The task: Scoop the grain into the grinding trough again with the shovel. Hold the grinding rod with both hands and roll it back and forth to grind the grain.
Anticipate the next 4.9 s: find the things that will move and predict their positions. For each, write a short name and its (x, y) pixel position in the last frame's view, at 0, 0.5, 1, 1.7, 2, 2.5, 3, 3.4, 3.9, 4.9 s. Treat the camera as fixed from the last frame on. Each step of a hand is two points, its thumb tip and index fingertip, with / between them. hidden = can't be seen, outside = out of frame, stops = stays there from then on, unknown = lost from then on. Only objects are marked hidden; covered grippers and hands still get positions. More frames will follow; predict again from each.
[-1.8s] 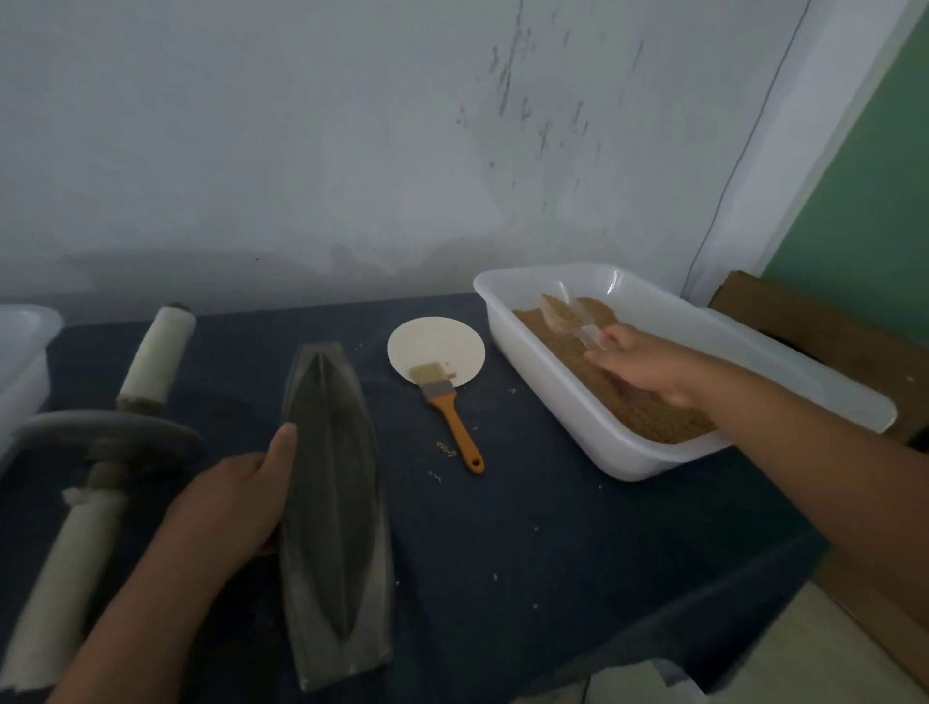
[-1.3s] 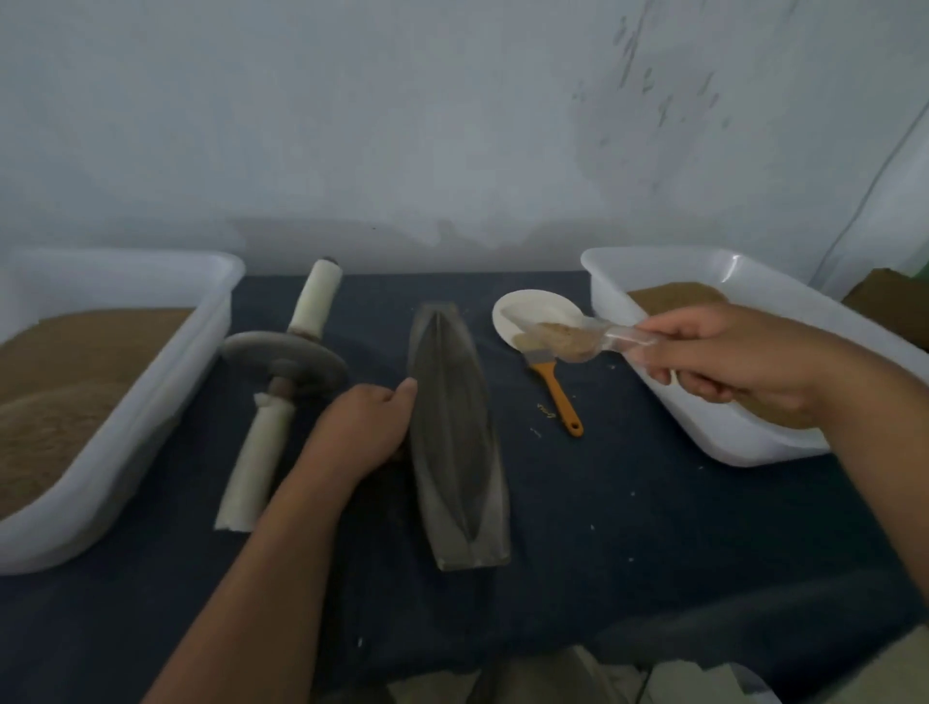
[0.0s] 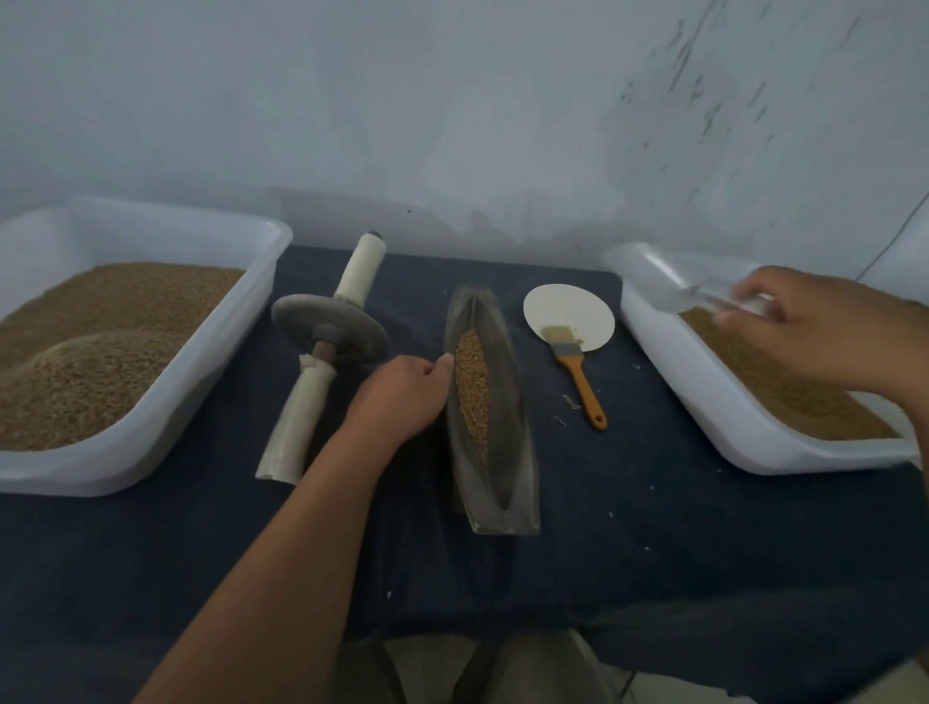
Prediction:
clear plastic scoop: (676, 284) (730, 369) stops
metal grinding wheel with white-handled rod: (331, 327) (331, 327) (328, 329) (475, 282) (488, 348) (482, 366) (474, 327) (479, 354) (482, 390) (476, 335)
left hand: (449, 353)/(432, 407) (413, 363)/(409, 357) (337, 406)/(300, 411) (390, 313)/(385, 306) (419, 352)/(410, 345) (433, 376)/(398, 372) (429, 333)/(401, 337) (424, 355)/(394, 355) (404, 409)/(380, 408) (417, 344)/(399, 347)
right hand: (711, 311)/(735, 319) (734, 373)/(767, 379) (564, 340)/(565, 358) (534, 294)/(533, 246) (563, 363)/(565, 359) (544, 380)/(561, 380) (537, 337)/(552, 335) (538, 368)/(560, 366) (546, 398)/(569, 399) (537, 343)/(553, 341)

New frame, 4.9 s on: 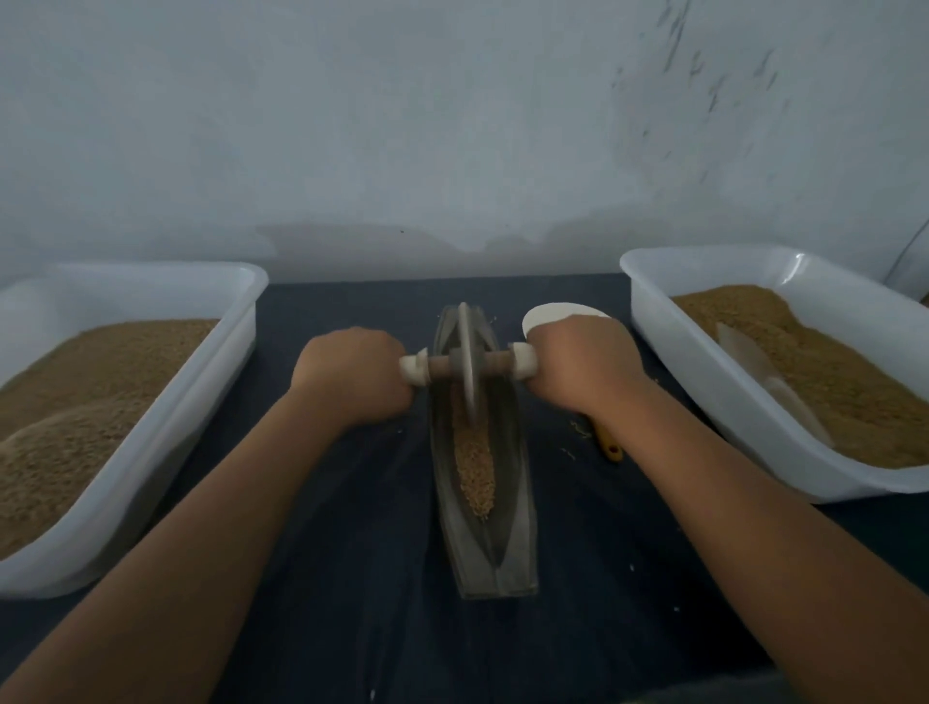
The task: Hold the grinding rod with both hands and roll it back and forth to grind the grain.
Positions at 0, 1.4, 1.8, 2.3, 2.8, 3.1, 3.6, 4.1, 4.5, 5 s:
metal grinding wheel with white-handled rod: (469, 364) (477, 422) (470, 350) (474, 374) (485, 417) (479, 353) (473, 352) (474, 399) (472, 401) (480, 359)
left hand: (403, 383)/(384, 389) (399, 446)/(370, 448) (410, 366)/(387, 372) (401, 390)/(378, 395) (396, 433)/(369, 432) (411, 361)/(388, 360) (407, 364)/(383, 368) (401, 416)/(373, 424) (395, 426)/(372, 430) (413, 365)/(390, 362)
right hand: (535, 368)/(552, 366) (543, 427)/(574, 427) (524, 350)/(547, 356) (535, 379)/(559, 382) (549, 432)/(579, 433) (532, 358)/(554, 369) (533, 360)/(555, 367) (540, 407)/(568, 408) (544, 407)/(567, 409) (529, 368)/(551, 378)

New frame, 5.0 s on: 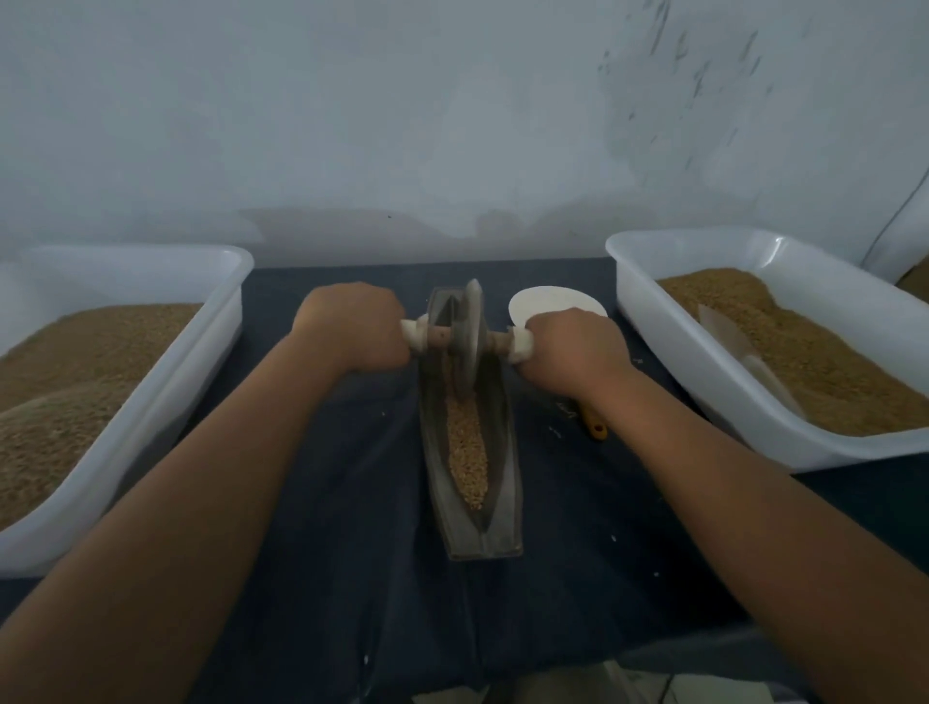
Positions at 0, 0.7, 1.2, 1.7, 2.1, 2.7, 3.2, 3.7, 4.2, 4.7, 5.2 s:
metal grinding wheel with white-handled rod: (469, 340) (468, 362) (453, 334) (459, 375) (463, 404) (471, 396) (462, 340) (463, 342) (466, 390) (471, 414) (460, 373)
left hand: (403, 346)/(380, 343) (396, 377)/(373, 380) (391, 356)/(369, 364) (389, 389)/(361, 400) (384, 424)/(351, 431) (385, 418)/(361, 417) (393, 356)/(374, 359) (395, 356)/(370, 361) (386, 406)/(357, 413) (378, 439)/(349, 437) (386, 398)/(360, 404)
right hand: (517, 349)/(539, 358) (522, 370)/(549, 375) (524, 336)/(542, 338) (527, 373)/(549, 376) (535, 409)/(567, 409) (534, 402)/(563, 404) (522, 348)/(547, 345) (521, 352)/(547, 359) (527, 391)/(560, 396) (540, 423)/(569, 421) (523, 373)/(552, 379)

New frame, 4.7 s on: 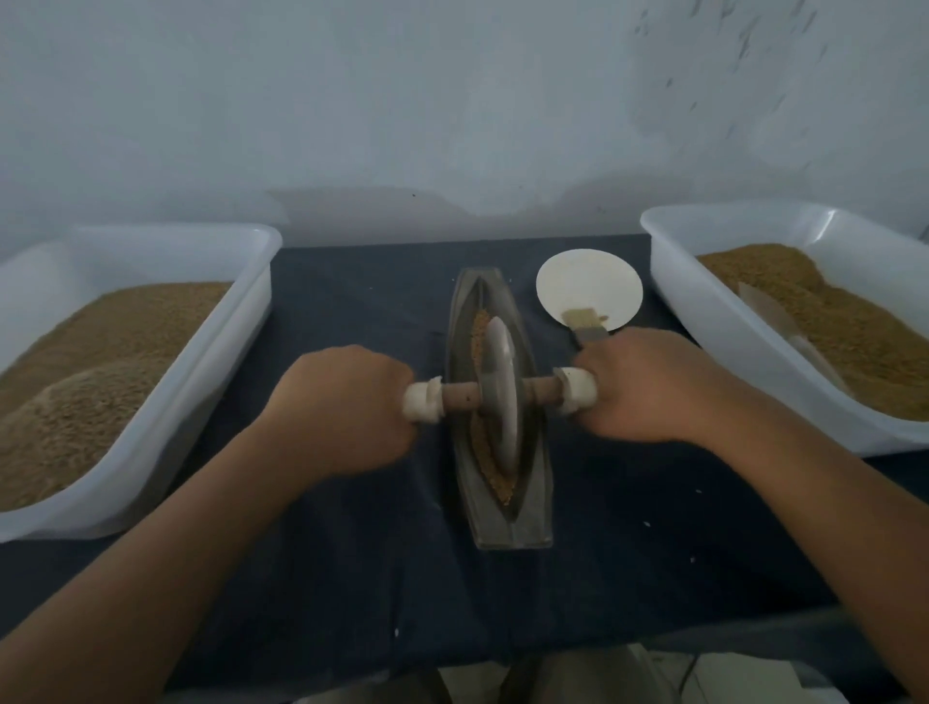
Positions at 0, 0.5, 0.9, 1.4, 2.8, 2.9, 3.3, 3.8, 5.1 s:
metal grinding wheel with white-handled rod: (499, 393) (488, 352) (487, 319) (495, 356) (485, 320) (484, 324) (491, 355) (509, 392) (498, 393)
left hand: (406, 417)/(378, 414) (413, 377)/(387, 382) (416, 333)/(392, 339) (414, 370)/(388, 377) (416, 336)/(393, 340) (416, 342)/(394, 348) (411, 373)/(384, 379) (407, 403)/(378, 403) (410, 402)/(376, 408)
right hand: (571, 403)/(600, 402) (552, 353)/(583, 359) (551, 329)/(574, 333) (556, 364)/(584, 364) (550, 326)/(571, 331) (553, 326)/(576, 331) (554, 358)/(582, 359) (569, 412)/(604, 410) (570, 411)/(602, 406)

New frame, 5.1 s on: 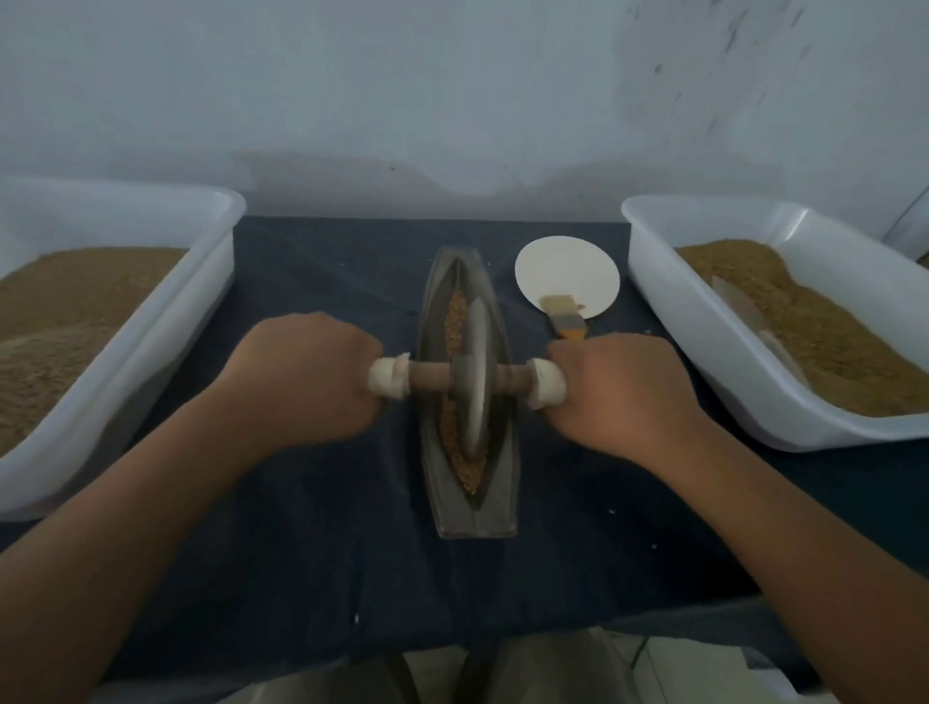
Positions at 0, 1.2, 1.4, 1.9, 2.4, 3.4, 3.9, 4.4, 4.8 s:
metal grinding wheel with white-handled rod: (472, 377) (471, 361) (471, 348) (469, 378) (461, 327) (470, 333) (466, 381) (464, 313) (470, 336)
left hand: (380, 384)/(344, 388) (373, 375)/(346, 379) (381, 359)/(350, 365) (376, 387)/(335, 391) (378, 345)/(353, 355) (385, 342)/(356, 348) (374, 393)/(333, 400) (388, 324)/(359, 335) (388, 338)/(354, 347)
right hand: (543, 398)/(575, 394) (543, 374)/(575, 368) (539, 367)/(571, 360) (547, 393)/(581, 383) (537, 336)/(564, 333) (536, 347)/(567, 348) (554, 403)/(576, 398) (538, 321)/(565, 330) (542, 356)/(568, 354)

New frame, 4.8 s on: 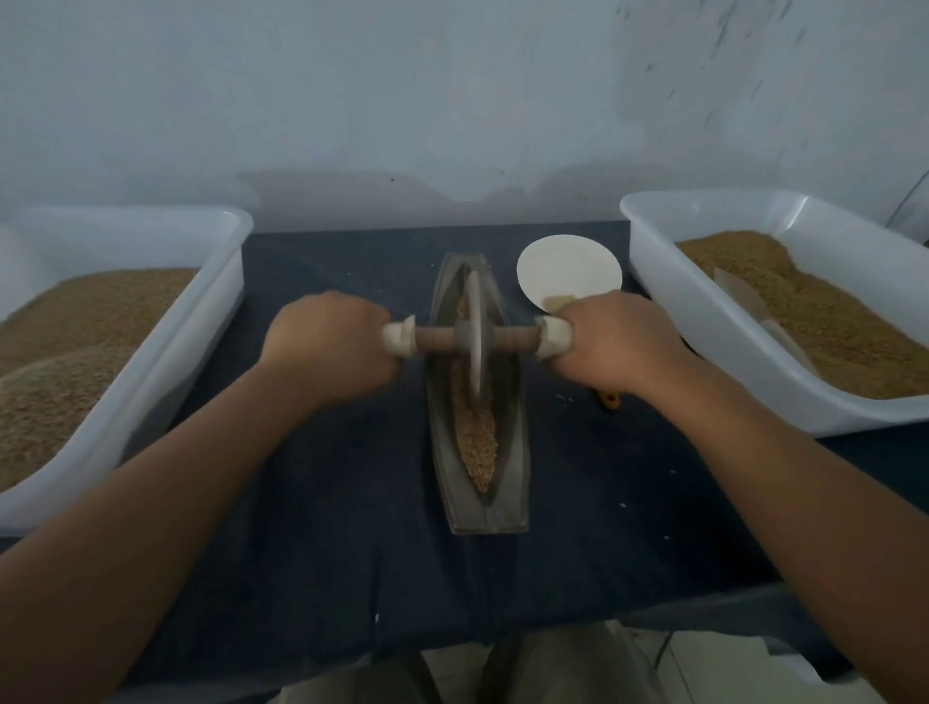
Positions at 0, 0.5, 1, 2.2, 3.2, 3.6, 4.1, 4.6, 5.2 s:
metal grinding wheel with white-handled rod: (475, 338) (485, 384) (465, 345) (470, 312) (478, 346) (484, 366) (464, 317) (472, 299) (472, 313)
left hand: (394, 344)/(362, 355) (385, 395)/(354, 394) (385, 367)/(357, 378) (390, 331)/(368, 337) (389, 358)/(365, 361) (378, 391)/(359, 387) (388, 347)/(366, 352) (395, 311)/(371, 317) (395, 326)/(367, 331)
right hand: (546, 354)/(572, 352) (572, 413)/(594, 409) (554, 351)/(577, 353) (549, 320)/(570, 325) (547, 361)/(572, 359) (560, 391)/(584, 385) (548, 321)/(567, 321) (539, 307)/(564, 311) (540, 322)/(566, 325)

